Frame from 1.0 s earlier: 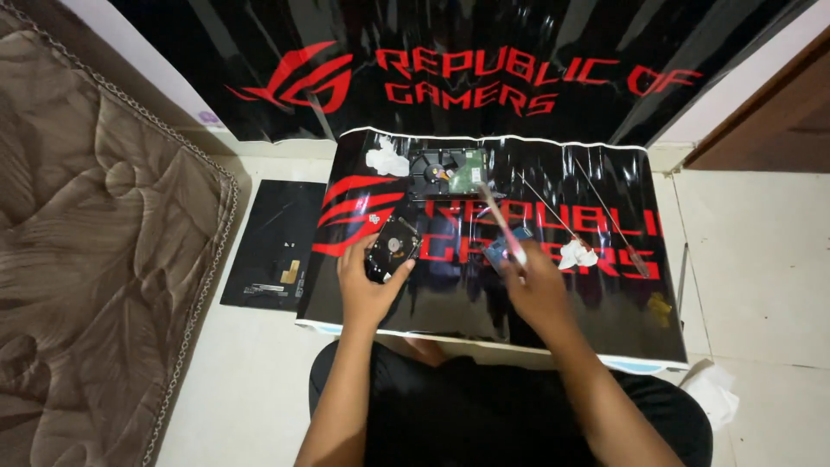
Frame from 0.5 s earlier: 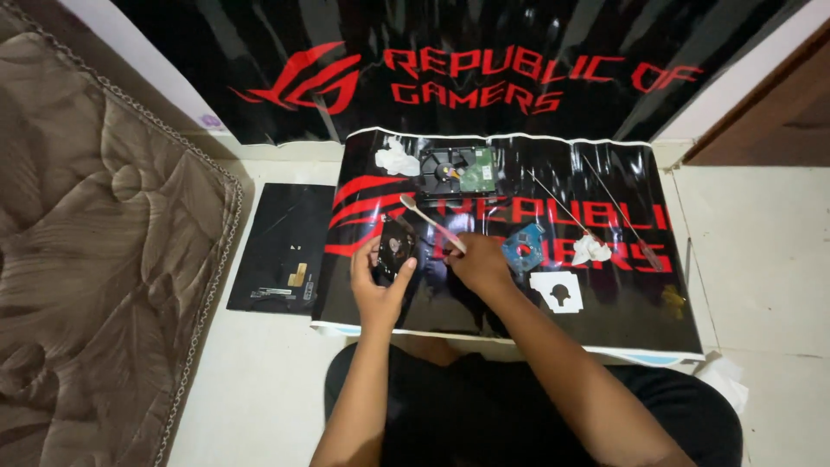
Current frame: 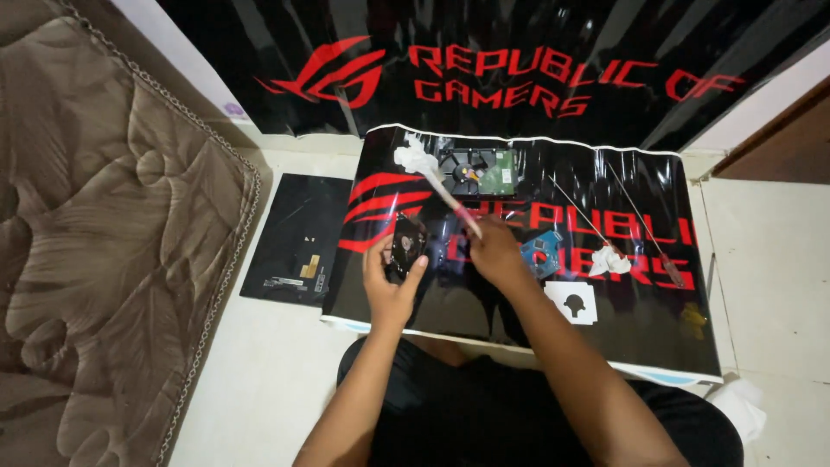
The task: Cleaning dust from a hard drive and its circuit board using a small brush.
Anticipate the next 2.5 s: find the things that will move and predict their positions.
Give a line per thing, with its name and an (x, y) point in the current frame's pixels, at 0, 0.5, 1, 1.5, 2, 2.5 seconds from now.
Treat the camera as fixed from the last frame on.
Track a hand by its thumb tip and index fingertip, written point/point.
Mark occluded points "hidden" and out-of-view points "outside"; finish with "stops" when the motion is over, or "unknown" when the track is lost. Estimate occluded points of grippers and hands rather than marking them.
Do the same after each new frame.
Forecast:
pink and white toothbrush: (455, 205) (451, 209) (437, 211) (455, 225) (473, 205) (462, 191)
right hand: (472, 237)/(465, 234) (452, 242)/(446, 238) (443, 242)/(443, 238) (448, 259)/(448, 248) (464, 243)/(460, 231) (454, 231)/(445, 220)

